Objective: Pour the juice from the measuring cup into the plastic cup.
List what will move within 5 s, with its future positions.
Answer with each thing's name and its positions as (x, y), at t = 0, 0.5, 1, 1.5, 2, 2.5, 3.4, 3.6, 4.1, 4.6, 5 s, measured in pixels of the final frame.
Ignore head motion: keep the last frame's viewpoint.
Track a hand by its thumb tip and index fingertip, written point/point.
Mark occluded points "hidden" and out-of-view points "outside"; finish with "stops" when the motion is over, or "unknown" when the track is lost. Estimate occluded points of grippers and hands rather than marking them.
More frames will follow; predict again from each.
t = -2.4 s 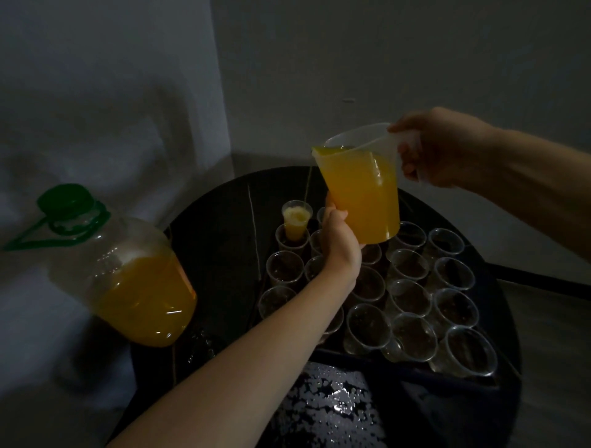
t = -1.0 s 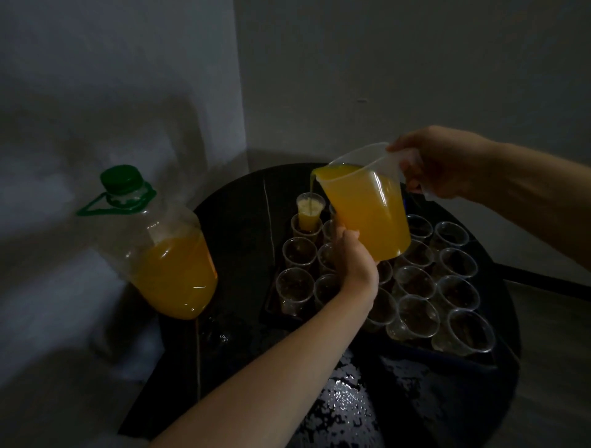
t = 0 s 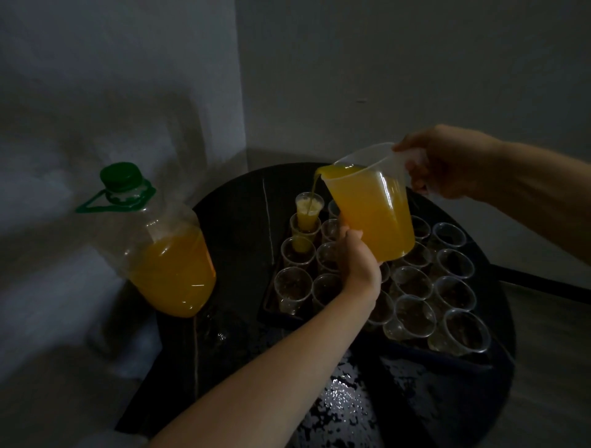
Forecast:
left hand: (359, 226)/(349, 208) (357, 224)/(350, 205) (358, 225)/(351, 206) (360, 226)/(352, 207) (364, 227)/(355, 208) (362, 229)/(354, 209) (354, 229)/(353, 215) (353, 230)/(353, 216) (359, 230)/(359, 214) (360, 229)/(360, 215) (355, 226)/(354, 209)

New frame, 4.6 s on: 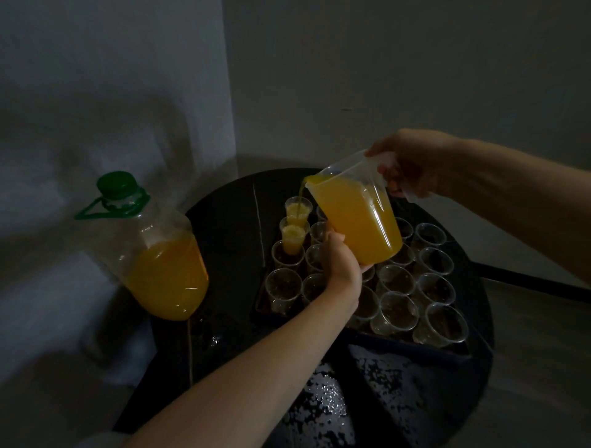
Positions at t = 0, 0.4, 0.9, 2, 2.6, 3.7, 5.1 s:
clear plastic measuring cup: (357, 208) (354, 205) (350, 208) (344, 236) (349, 238) (354, 241) (355, 245)
left hand: (343, 229)/(343, 217) (338, 227)/(337, 212) (328, 227)/(327, 210) (323, 256)/(323, 237) (330, 259)/(331, 241) (334, 266)/(334, 247) (336, 269)/(335, 248)
right hand: (365, 157)/(371, 168) (366, 153)/(367, 163) (372, 156)/(370, 161) (356, 178)/(357, 188) (359, 178)/(363, 191) (360, 186)/(359, 197) (359, 186)/(360, 199)

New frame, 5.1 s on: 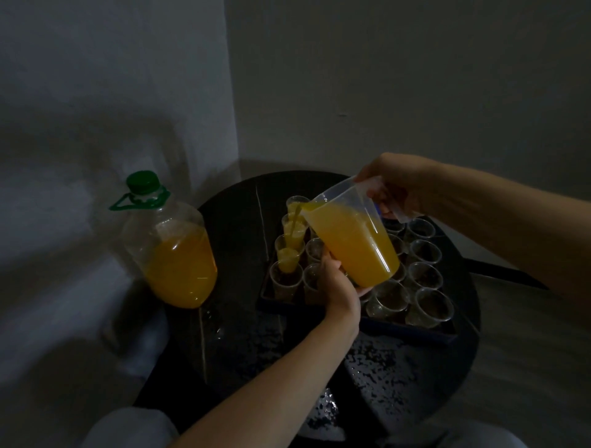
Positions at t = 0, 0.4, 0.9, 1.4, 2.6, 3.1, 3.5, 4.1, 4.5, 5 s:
clear plastic measuring cup: (353, 233) (354, 234) (354, 234) (353, 237) (345, 230) (350, 251) (347, 267) (346, 273) (346, 275) (350, 274)
left hand: (337, 255)/(335, 238) (336, 252)/(338, 239) (337, 255)/(337, 240) (337, 256)/(338, 241) (324, 250)/(320, 231) (330, 273)/(322, 251) (326, 289)/(321, 266) (327, 298)/(324, 275) (329, 298)/(325, 278) (333, 295)/(330, 275)
right hand: (355, 180)/(356, 193) (355, 181)/(357, 191) (356, 183)/(356, 193) (354, 184)/(354, 194) (364, 178)/(361, 184) (369, 199)/(363, 205) (361, 214)/(354, 220) (352, 221)/(349, 226) (347, 223)/(346, 233) (350, 221)/(348, 231)

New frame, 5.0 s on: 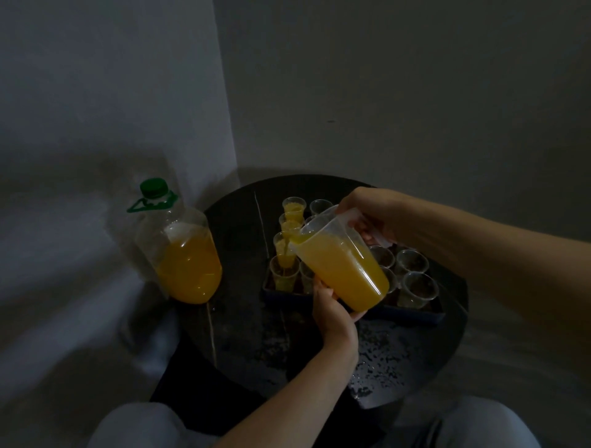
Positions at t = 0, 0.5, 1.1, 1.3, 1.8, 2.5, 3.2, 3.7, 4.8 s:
clear plastic measuring cup: (341, 260) (343, 260) (343, 259) (342, 259) (344, 259) (346, 258) (346, 257) (347, 257) (364, 210)
left hand: (327, 280)/(324, 263) (326, 278)/(328, 265) (326, 278)/(329, 265) (328, 279)/(328, 266) (326, 278)/(329, 265) (330, 280)/(332, 266) (332, 279)/(332, 264) (332, 279)/(333, 266) (337, 222)/(349, 211)
right hand: (337, 211)/(336, 220) (337, 211)/(339, 221) (336, 211)/(340, 220) (336, 210)/(340, 220) (336, 209)/(339, 220) (337, 208)/(340, 219) (335, 207)/(340, 219) (338, 208)/(341, 222) (387, 164)/(385, 175)

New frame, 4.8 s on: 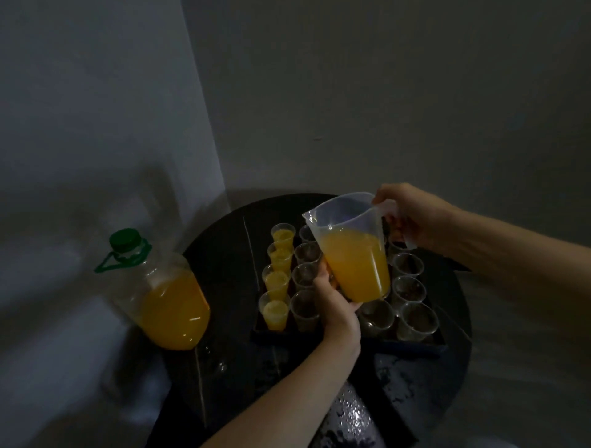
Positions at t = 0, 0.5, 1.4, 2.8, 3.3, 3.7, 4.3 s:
clear plastic measuring cup: (351, 248) (360, 218) (355, 223) (355, 226) (358, 227) stops
left hand: (323, 263)/(335, 248) (336, 234)/(344, 221) (334, 240)/(344, 230) (335, 244)/(344, 235) (339, 245)/(348, 237) stops
right hand: (371, 199)/(370, 209) (378, 177)/(377, 185) (358, 179)/(360, 191) (350, 182)/(352, 195) (350, 183)/(354, 195) stops

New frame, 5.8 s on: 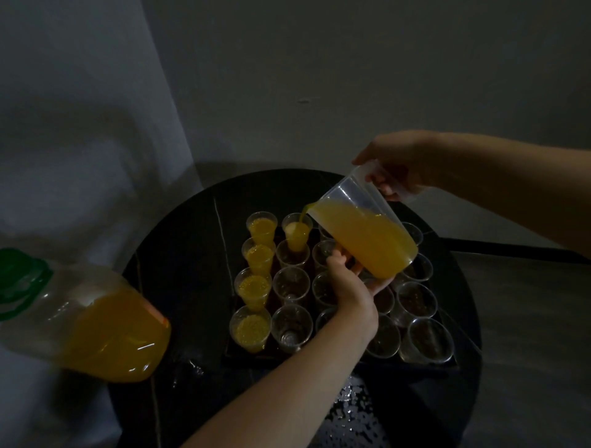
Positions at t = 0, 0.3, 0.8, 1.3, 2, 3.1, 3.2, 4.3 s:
clear plastic measuring cup: (364, 225) (360, 224) (354, 228) (354, 246) (355, 260) (364, 264) stops
left hand: (339, 251)/(350, 237) (336, 248)/(345, 234) (328, 253)/(338, 235) (328, 274)/(339, 253) (328, 288)/(343, 270) (335, 293)/(349, 275) stops
right hand: (354, 166)/(364, 179) (357, 165)/(361, 178) (366, 170)/(367, 180) (361, 186)/(357, 200) (350, 198)/(348, 214) (356, 199)/(362, 214) (357, 198)/(366, 214) (349, 205)/(357, 217)

